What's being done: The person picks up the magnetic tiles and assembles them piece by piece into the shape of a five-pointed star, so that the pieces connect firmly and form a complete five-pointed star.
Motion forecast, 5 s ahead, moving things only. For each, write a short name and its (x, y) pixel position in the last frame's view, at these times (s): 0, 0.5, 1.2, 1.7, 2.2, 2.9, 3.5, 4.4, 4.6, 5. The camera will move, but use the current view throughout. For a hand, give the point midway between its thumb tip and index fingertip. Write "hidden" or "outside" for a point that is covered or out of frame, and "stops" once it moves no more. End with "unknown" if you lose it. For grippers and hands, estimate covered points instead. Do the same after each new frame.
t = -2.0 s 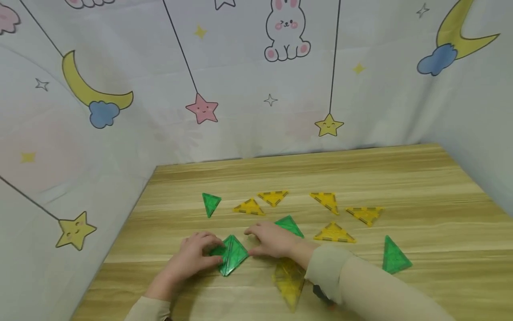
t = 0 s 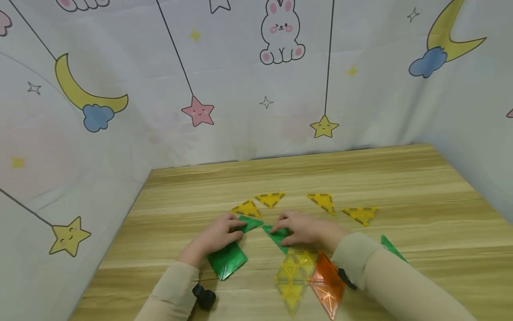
green triangle tile: (249, 223) (262, 231) (267, 233) stops
yellow triangle tile: (270, 199) (270, 199) (270, 199) (270, 199) (266, 199) (275, 201) (277, 201) (268, 206) (265, 207) (262, 208)
left hand: (241, 227) (252, 232) (258, 238) (254, 226) (242, 211) (240, 212) (236, 211) (240, 210) stops
right hand: (270, 237) (276, 232) (271, 231) (270, 221) (264, 206) (278, 203) (278, 199) (267, 203) (265, 204) (262, 205)

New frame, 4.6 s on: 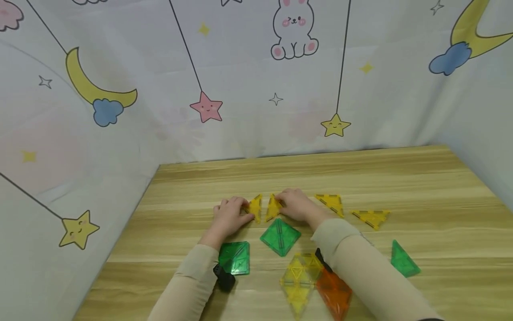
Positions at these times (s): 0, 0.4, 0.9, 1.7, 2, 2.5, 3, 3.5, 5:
yellow triangle tile: (255, 208) (256, 208) (256, 208) (246, 202) (241, 202) stops
yellow triangle tile: (273, 208) (270, 208) (267, 208) (257, 203) stops
yellow triangle tile: (333, 202) (333, 202) (333, 202) (326, 197) (331, 200) (335, 201) (336, 202) hidden (322, 198)
yellow triangle tile: (342, 235) (342, 235) (342, 235) (342, 235) (342, 235) (342, 235) (342, 235) (346, 239) (293, 202)
left hand: (248, 209) (248, 209) (251, 209) (245, 208) (242, 207) (272, 207) (320, 228) (336, 233) (288, 201)
right hand: (272, 203) (269, 204) (265, 205) (315, 194) (326, 200) (332, 202) (333, 203) unknown

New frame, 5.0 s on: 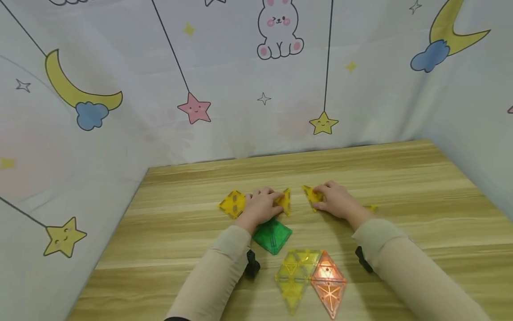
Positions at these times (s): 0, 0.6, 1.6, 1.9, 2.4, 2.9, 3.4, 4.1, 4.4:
green triangle tile: (390, 266) (390, 266) (390, 266) (390, 266) (390, 266) (395, 260) (385, 247) (351, 225) (346, 226)
yellow triangle tile: (312, 195) (301, 198) stops
yellow triangle tile: (373, 209) (373, 209) (359, 213) (350, 217) (333, 227) stops
left hand: (279, 200) (284, 197) (300, 210) (306, 214) (314, 217) (321, 224) stops
right hand: (307, 197) (294, 197) (353, 213) (343, 216) (333, 227) (362, 240) (371, 240) (341, 220) (335, 221)

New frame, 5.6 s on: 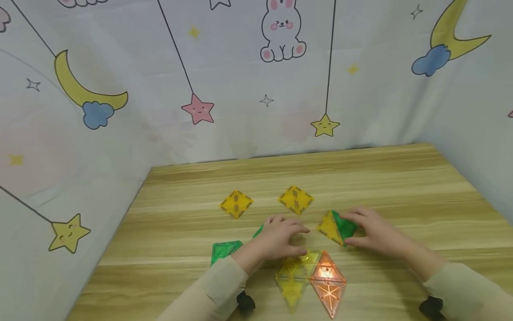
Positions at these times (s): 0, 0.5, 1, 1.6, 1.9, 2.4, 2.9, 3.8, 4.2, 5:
yellow and orange tile assembly: (310, 279) (310, 279) (310, 279) (307, 275) (307, 274) (306, 273) (304, 272) (304, 274) (304, 272) (299, 270)
left hand: (303, 240) (280, 266) (276, 274) (278, 275) (278, 275) (278, 274) (275, 273) (283, 263) stops
right hand: (335, 228) (336, 262) (332, 274) (326, 271) (326, 270) (323, 258) (306, 246) (308, 251) (310, 248) (297, 256)

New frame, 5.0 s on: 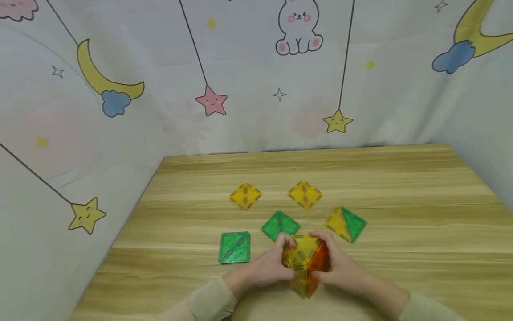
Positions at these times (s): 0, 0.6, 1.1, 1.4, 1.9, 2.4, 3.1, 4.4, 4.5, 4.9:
green triangle tile: (273, 226) (273, 226) (273, 226) (273, 226) (273, 226) (278, 219) (264, 212) stops
green triangle tile: (288, 225) (288, 225) (288, 225) (288, 225) (288, 225) (290, 226) (278, 207) stops
green triangle tile: (354, 224) (354, 224) (354, 224) (354, 224) (354, 224) (352, 225) (346, 224) (324, 226) (322, 224) (319, 238)
yellow triangle tile: (338, 224) (338, 224) (338, 224) (338, 224) (338, 224) (337, 223) (331, 226) (310, 227) (308, 224) (303, 238)
yellow and orange tile assembly: (306, 264) (307, 266) (308, 268) (309, 271) (311, 273) stops
left hand: (291, 259) (295, 257) (296, 257) (297, 260) (298, 262) (284, 231) (296, 220) (303, 213) (301, 210) (298, 221)
right hand: (305, 250) (303, 259) (305, 256) (308, 257) (310, 259) (333, 227) (337, 224) (320, 214) (318, 214) (316, 229)

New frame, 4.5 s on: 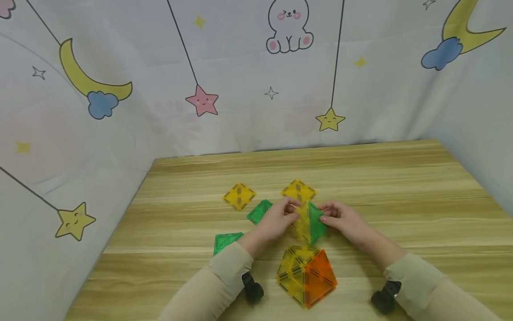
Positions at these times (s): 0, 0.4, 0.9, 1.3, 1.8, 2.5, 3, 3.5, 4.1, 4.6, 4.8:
green triangle tile: (256, 213) (256, 213) (256, 213) (256, 213) (256, 213) (261, 219) (266, 226) (268, 225) (283, 229) (296, 238) (297, 239)
green triangle tile: (268, 205) (268, 205) (268, 205) (268, 205) (268, 205) (275, 218) (280, 224) (281, 223) (297, 226) (307, 234) (308, 234)
green triangle tile: (317, 223) (313, 237) (313, 246) (320, 244) (335, 246) stops
yellow triangle tile: (302, 224) (298, 237) (301, 244) (306, 239) (322, 237) stops
yellow and orange tile assembly: (306, 276) (306, 276) (306, 276) (308, 274) (314, 267) stops
left hand: (296, 209) (292, 221) (295, 229) (292, 231) (270, 219) (261, 217) (264, 223) (265, 223) (274, 217) (285, 227) (286, 228)
right hand: (313, 213) (310, 227) (302, 223) (307, 222) (331, 225) (310, 214) (284, 221) (280, 221) (289, 211) (296, 219) (291, 217)

